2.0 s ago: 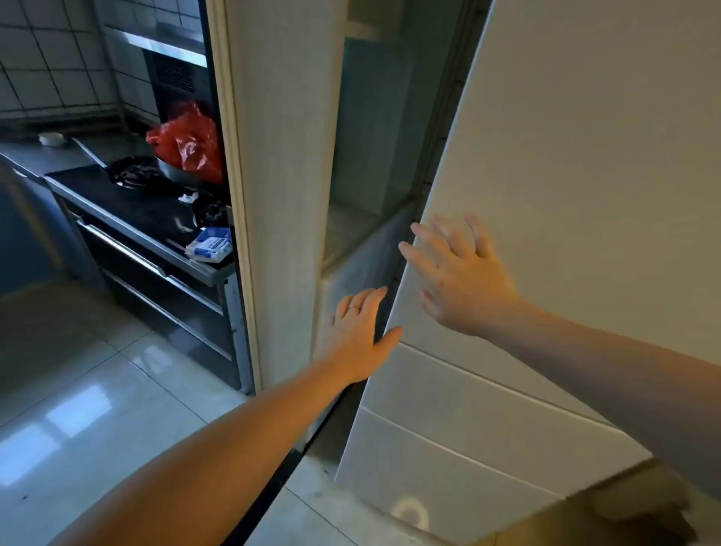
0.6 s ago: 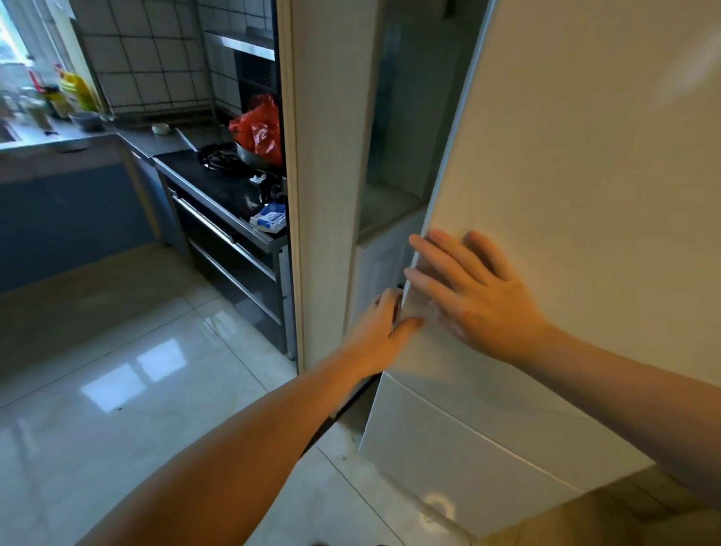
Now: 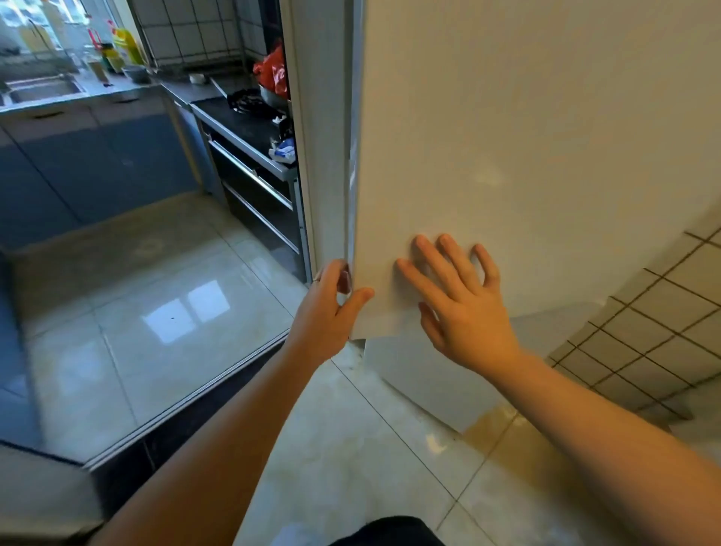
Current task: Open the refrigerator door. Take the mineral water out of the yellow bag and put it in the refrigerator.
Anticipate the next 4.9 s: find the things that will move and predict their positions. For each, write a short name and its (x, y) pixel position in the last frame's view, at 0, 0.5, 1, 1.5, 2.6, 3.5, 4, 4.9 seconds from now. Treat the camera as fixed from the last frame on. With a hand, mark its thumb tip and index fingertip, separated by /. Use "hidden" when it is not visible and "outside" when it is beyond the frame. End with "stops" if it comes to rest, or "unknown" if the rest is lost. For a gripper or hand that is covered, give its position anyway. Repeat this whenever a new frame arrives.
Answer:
white upper refrigerator door: (524, 158) (678, 363) outside outside hidden hidden hidden hidden
left hand: (368, 287)/(355, 269) (471, 480)/(453, 437) outside outside outside outside outside outside
right hand: (428, 297)/(411, 255) (538, 517)/(532, 439) outside outside outside outside outside outside

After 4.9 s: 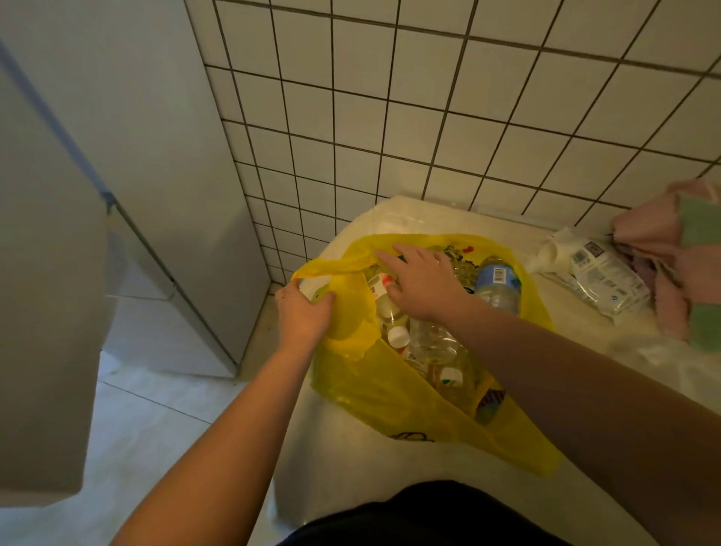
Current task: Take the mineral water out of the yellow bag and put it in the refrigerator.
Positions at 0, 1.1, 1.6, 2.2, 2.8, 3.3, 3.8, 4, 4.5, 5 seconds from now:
water bottle with red and white label: (431, 332) (436, 302) (434, 303) (444, 303) (402, 489) outside hidden hidden outside outside
water bottle with blue cap and label: (497, 289) (493, 302) (494, 300) (552, 324) (509, 430) outside outside outside outside outside
left hand: (333, 289)/(302, 278) (464, 298)/(429, 259) (466, 296)/(419, 263) (467, 310)/(457, 284) (457, 513)/(394, 448) outside unknown
right hand: (387, 277)/(379, 246) (483, 330)/(520, 293) (484, 321)/(502, 313) (635, 344)/(619, 337) (605, 434)/(581, 414) outside unknown

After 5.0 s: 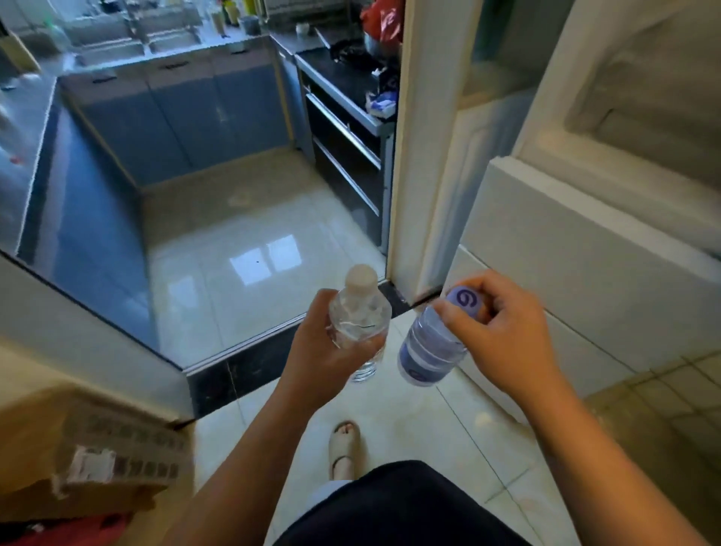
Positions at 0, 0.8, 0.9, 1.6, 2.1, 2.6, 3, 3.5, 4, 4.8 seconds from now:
water bottle with red and white label: (359, 322) (547, 139) (577, 117) (708, 9) (702, 15) (707, 17) (709, 9) outside outside outside
water bottle with blue cap and label: (437, 338) (608, 138) (636, 115) outside outside outside outside outside outside outside
left hand: (388, 335)/(357, 304) (566, 111)/(560, 82) (604, 81)/(596, 51) outside outside (692, 38)/(683, 6) (677, 29)/(667, 27) (683, 19)/(669, 16) (687, 25)/(672, 18) (662, 54)/(661, 42)
right hand: (436, 305)/(447, 299) (635, 61)/(640, 65) (677, 26)/(683, 30) outside outside outside (713, 39)/outside (714, 34)/outside outside (690, 60)/outside

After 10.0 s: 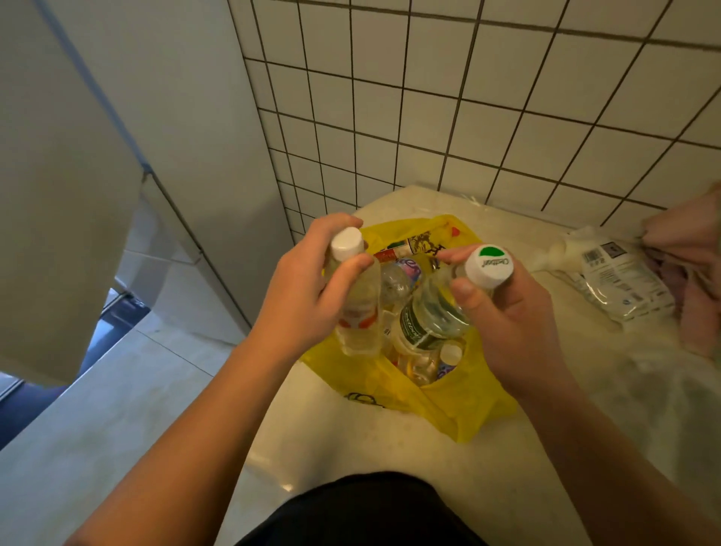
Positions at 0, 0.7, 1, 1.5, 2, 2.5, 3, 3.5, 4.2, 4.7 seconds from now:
water bottle with red and white label: (355, 295) (149, 511) outside outside outside outside outside outside outside outside
water bottle with dark green label: (442, 306) (299, 460) outside outside outside outside outside outside outside outside
left hand: (364, 250)/(359, 222) (162, 399)/(175, 366) outside outside outside outside outside outside outside outside
right hand: (453, 279)/(447, 258) (272, 407)/(284, 393) outside outside outside outside outside outside outside outside

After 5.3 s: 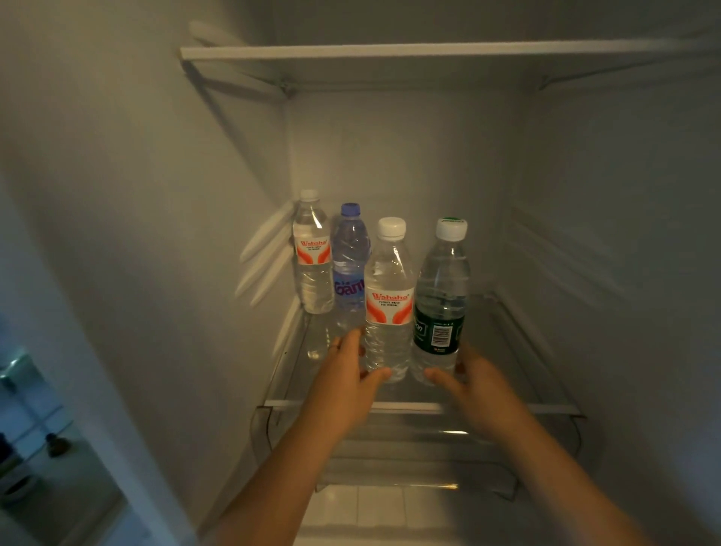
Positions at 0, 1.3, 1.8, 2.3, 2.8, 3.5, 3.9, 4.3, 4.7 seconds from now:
water bottle with red and white label: (390, 302) (390, 252) (386, 266) (386, 266) (386, 266) (386, 266) (386, 266) hidden hidden
water bottle with dark green label: (442, 304) (425, 251) (427, 255) (427, 255) (427, 255) hidden hidden hidden hidden
left hand: (392, 367)/(379, 329) (385, 300)/(376, 316) (379, 359)/(366, 351) outside outside unknown
right hand: (423, 370)/(432, 348) (431, 310)/(434, 311) (408, 363)/(415, 338) outside outside unknown

